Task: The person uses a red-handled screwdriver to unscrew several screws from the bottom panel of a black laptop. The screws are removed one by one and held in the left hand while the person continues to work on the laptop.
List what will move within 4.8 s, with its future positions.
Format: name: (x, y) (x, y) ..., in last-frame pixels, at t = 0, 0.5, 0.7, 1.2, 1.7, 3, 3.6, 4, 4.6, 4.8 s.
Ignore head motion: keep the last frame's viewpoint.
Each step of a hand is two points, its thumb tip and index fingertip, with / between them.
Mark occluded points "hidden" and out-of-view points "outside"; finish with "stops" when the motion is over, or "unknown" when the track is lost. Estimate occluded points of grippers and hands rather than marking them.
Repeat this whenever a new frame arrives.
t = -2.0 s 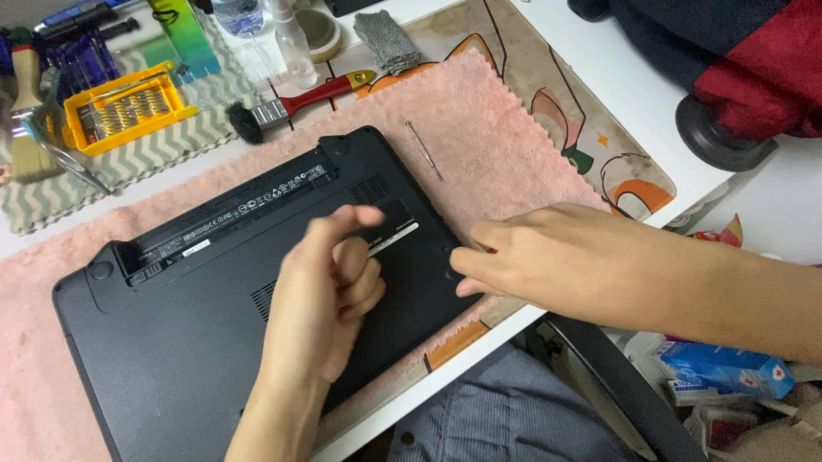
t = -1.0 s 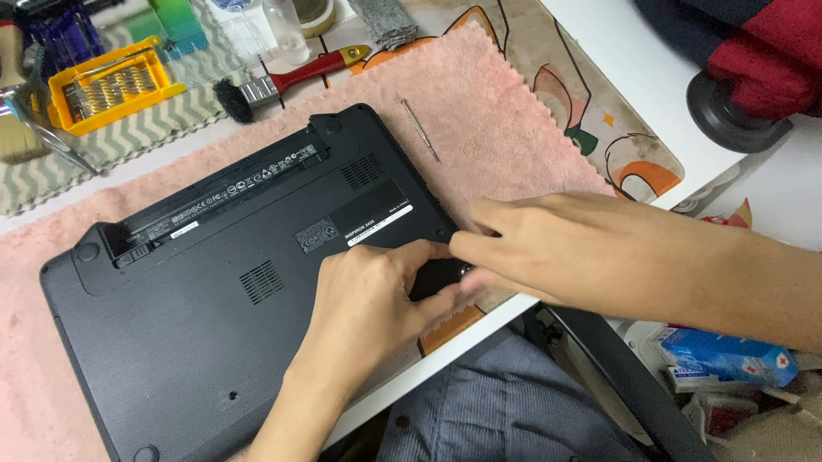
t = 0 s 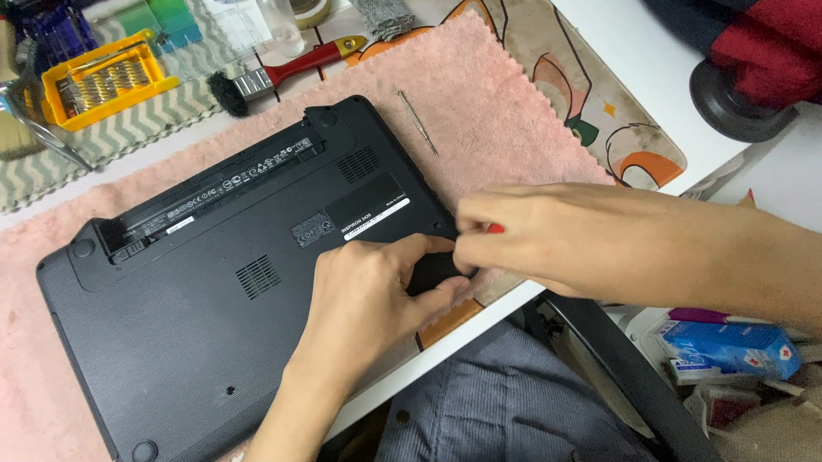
red-handled screwdriver: (495, 230) (492, 233) (491, 235) (481, 260) hidden (478, 246) (491, 237) (490, 242) (493, 235) (485, 242)
left hand: (462, 284)/(447, 249) (458, 286)/(438, 259) (464, 279)/(448, 252) (465, 284)/(449, 252) (465, 280)/(457, 254) (470, 279)/(449, 251) (471, 280)/(447, 257) (472, 278)/(449, 263) (470, 278)/(440, 279) (453, 276)/(438, 281)
right hand: (545, 251)/(498, 271) (476, 286)/(490, 244) (536, 261)/(475, 278) (478, 290)/(488, 248) (497, 278)/(495, 266) (534, 257)/(514, 265) (558, 261)/(501, 275) (571, 256)/(517, 276) (481, 274)/(514, 254) (551, 261)/(502, 290)

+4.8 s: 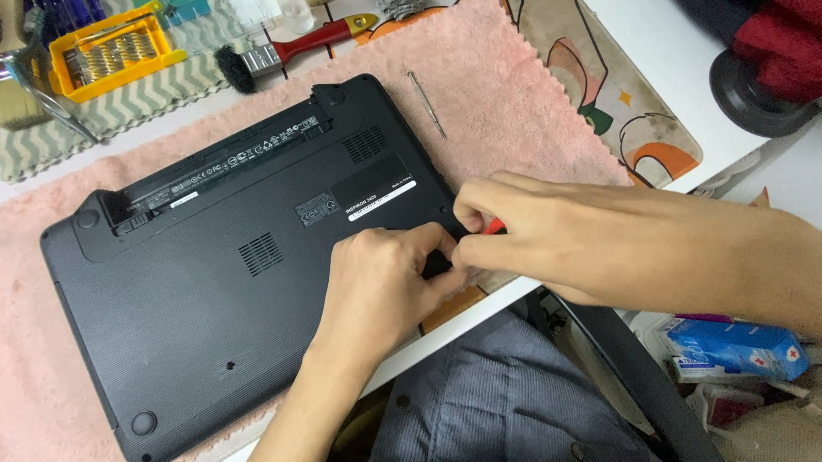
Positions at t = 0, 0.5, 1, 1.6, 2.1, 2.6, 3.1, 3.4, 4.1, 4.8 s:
red-handled screwdriver: (495, 227) (512, 204) (501, 208) (476, 163) (460, 174) (446, 201) (455, 185) (460, 176) (463, 175) (451, 175)
left hand: (460, 262)/(445, 266) (475, 267)/(455, 234) (470, 247)/(469, 237) (289, 199)/(277, 219) (292, 159)/(315, 127) (321, 131)/(325, 200) (346, 117)/(366, 174) (344, 122)/(384, 155) (322, 121)/(376, 149) (331, 127)/(382, 155)
right hand: (562, 249)/(509, 277) (610, 228)/(534, 256) (530, 210)/(507, 226) (490, 189)/(460, 202) (493, 195)/(443, 219) (424, 215)/(476, 194) (436, 237)/(475, 190) (530, 186)/(445, 218) (516, 189)/(446, 211) (486, 192)/(431, 222)

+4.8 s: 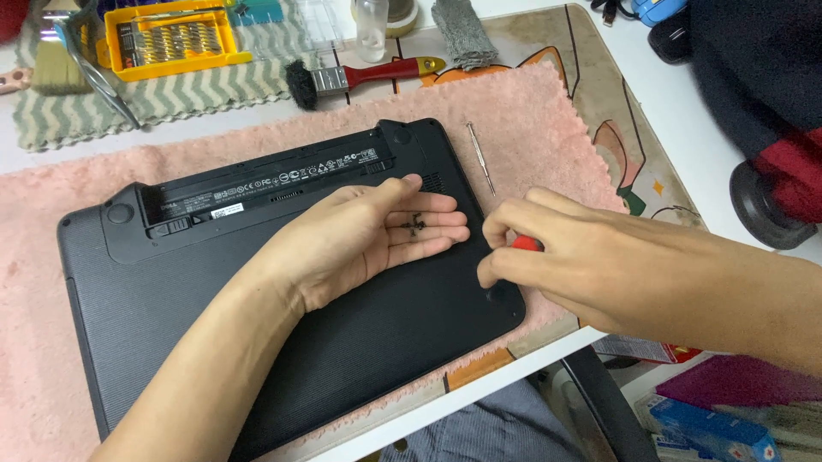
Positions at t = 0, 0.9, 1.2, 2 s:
red-handled screwdriver: (524, 244) (507, 250) (510, 261) (503, 252)
right hand: (556, 268)/(497, 286) (496, 290)/(529, 263) (496, 300)/(518, 262) (503, 280)/(530, 267)

